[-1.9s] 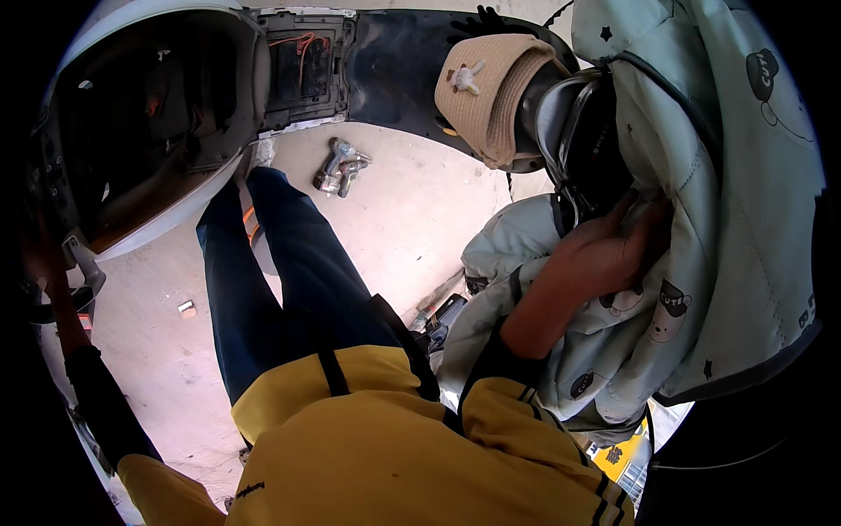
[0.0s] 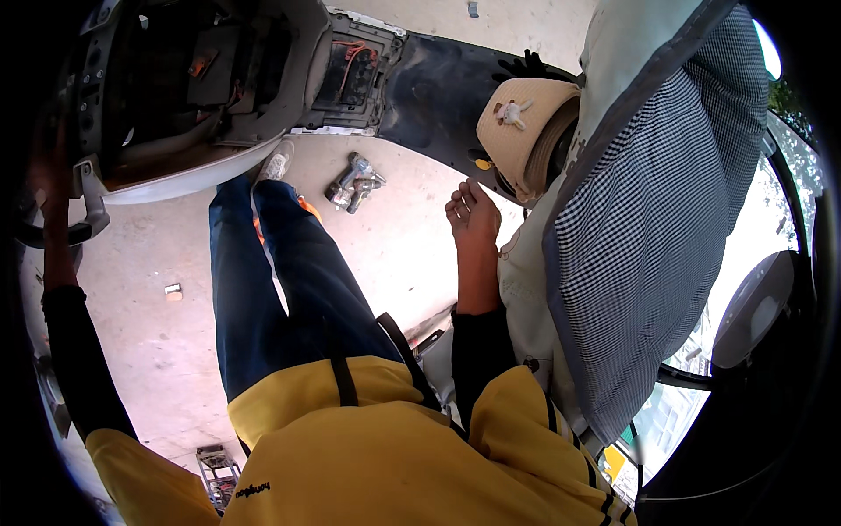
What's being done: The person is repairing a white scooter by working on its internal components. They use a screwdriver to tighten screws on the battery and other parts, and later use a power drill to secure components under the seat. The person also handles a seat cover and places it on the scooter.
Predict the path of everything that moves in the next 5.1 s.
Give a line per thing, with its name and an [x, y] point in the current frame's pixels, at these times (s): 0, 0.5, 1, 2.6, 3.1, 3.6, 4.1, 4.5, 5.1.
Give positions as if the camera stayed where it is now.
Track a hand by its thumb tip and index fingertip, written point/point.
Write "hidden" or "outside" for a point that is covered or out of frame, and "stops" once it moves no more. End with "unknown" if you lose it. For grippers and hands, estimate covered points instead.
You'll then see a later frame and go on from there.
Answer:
pale green quilted scooter cover with checked lining: [637, 230] [709, 258] [714, 263] [598, 140] stops
long screwdriver with dark blue handle: hidden hidden hidden hidden hidden hidden hidden [283, 142] [329, 170]
right hand: [481, 183]/[470, 182] [702, 286]/[693, 240] [696, 283]/[686, 240] [518, 205]/[506, 196] [514, 188]/[506, 186] [505, 191]/[498, 189] [413, 169]/[412, 163] [251, 158]/[234, 145] [312, 198]/[309, 188]

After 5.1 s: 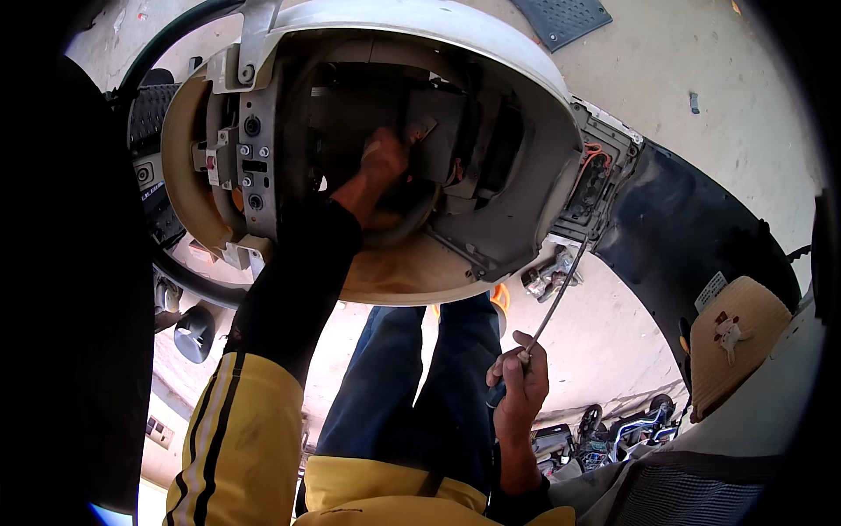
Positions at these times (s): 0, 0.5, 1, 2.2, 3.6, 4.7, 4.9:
small orange terminal block: [420, 130] [458, 139] [482, 166] [497, 150] hidden hidden hidden
left hand: [411, 147]/[395, 148] [436, 155]/[439, 139] [455, 176]/[460, 164] [489, 156]/[494, 152] [495, 157]/[485, 157] [486, 148]/[483, 138] [472, 148]/[471, 141]
right hand: [513, 355]/[513, 337] [520, 341]/[523, 326] [522, 342]/[523, 329] [524, 336]/[522, 326] [530, 333]/[529, 322] stops

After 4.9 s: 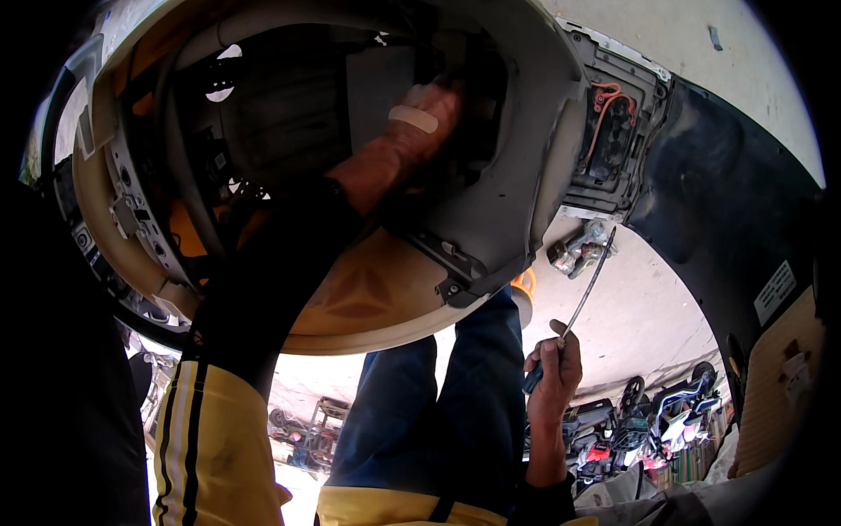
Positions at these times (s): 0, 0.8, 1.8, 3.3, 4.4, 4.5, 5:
long screwdriver with dark blue handle: [570, 322] [569, 315] [567, 316] [563, 315] [562, 309] [561, 310] [553, 312]
left hand: [450, 111]/[449, 102] [452, 117]/[466, 105] [452, 121]/[461, 108] [450, 119]/[463, 105] [451, 119]/[454, 109] [452, 119]/[453, 109] [453, 121]/[462, 110]
right hand: [551, 340]/[550, 324] [547, 335]/[548, 320] [534, 350]/[551, 319] [536, 343]/[548, 318] stops

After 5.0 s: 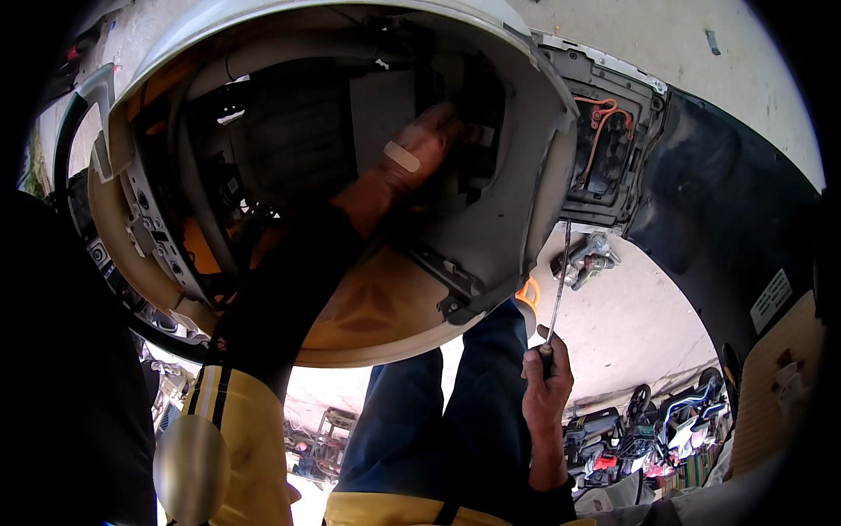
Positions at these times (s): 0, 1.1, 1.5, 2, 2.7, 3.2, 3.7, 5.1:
long screwdriver with dark blue handle: [552, 325] [546, 325] [551, 326] [555, 324] [557, 323] [557, 321] [550, 308] [486, 197]
right hand: [531, 351]/[541, 330] [525, 349]/[539, 334] [529, 348]/[543, 335] [532, 346]/[544, 334] [533, 345]/[545, 333] [536, 345]/[550, 331] [539, 375]/[560, 333] [482, 243]/[484, 205]

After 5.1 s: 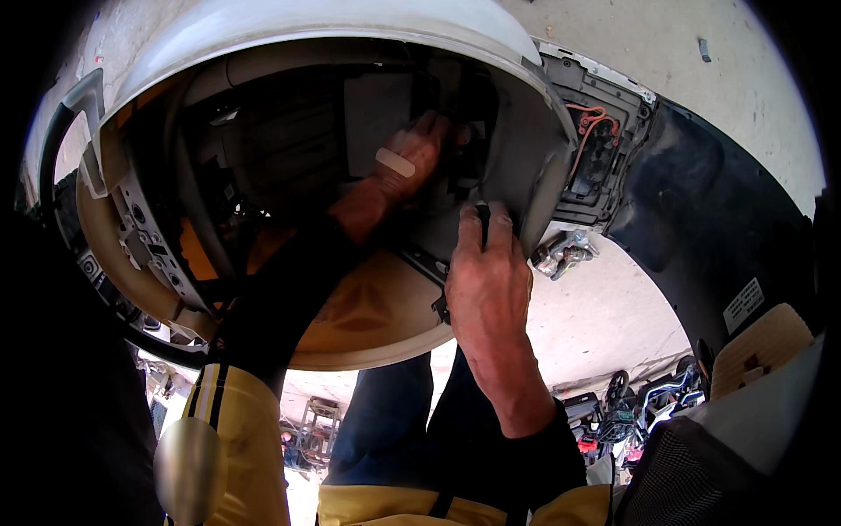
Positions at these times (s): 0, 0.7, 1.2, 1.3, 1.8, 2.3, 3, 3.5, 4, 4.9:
long screwdriver with dark blue handle: [478, 204] [478, 203] [478, 201] [477, 202] [477, 201] [478, 207] [490, 244] [544, 307] [537, 330] [504, 328]
left hand: [439, 152]/[450, 131] [434, 147]/[449, 128] [439, 143]/[449, 131] [438, 140]/[446, 127] [441, 146]/[469, 127] [451, 137]/[459, 128] [442, 139]/[445, 124] [432, 140]/[454, 123] [441, 134]/[463, 120] [449, 330]/[453, 312]
right hand: [474, 248]/[477, 212] [472, 245]/[475, 211] [469, 245]/[474, 213] [468, 246]/[473, 214] [467, 244]/[471, 211] [469, 250]/[474, 213] [487, 300]/[496, 262] [569, 363]/[546, 332] [550, 367]/[536, 351] [494, 364]/[495, 343]

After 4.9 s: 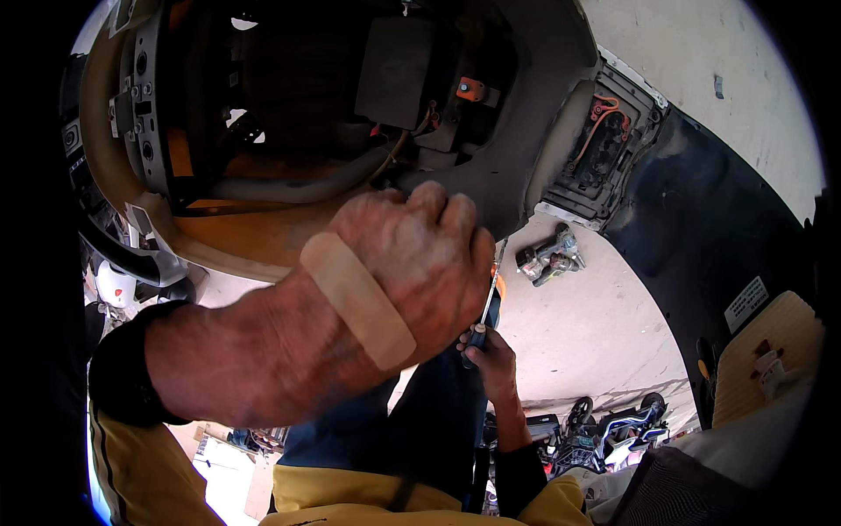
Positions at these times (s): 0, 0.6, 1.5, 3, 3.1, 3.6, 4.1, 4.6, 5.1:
worn blue-grey cordless power drill: [545, 251] [545, 251] [544, 261] [640, 470] [619, 376] [312, 204] [404, 70] [422, 73] [410, 110]
left hand: [442, 259]/[451, 238] [494, 326]/[493, 321] [474, 281]/[482, 260] [346, 226]/[402, 177] [229, 289]/[379, 147] [287, 313]/[365, 84] [398, 105]/[377, 81] [420, 102]/[396, 84] [399, 128]/[396, 91]
right hand: [468, 349]/[472, 328] [543, 292]/[533, 290] [543, 242]/[555, 247] [548, 463]/[610, 355] [459, 394]/[540, 248] [284, 291]/[298, 210] [469, 125]/[485, 114] [490, 113]/[489, 120] [498, 100]/[491, 102]

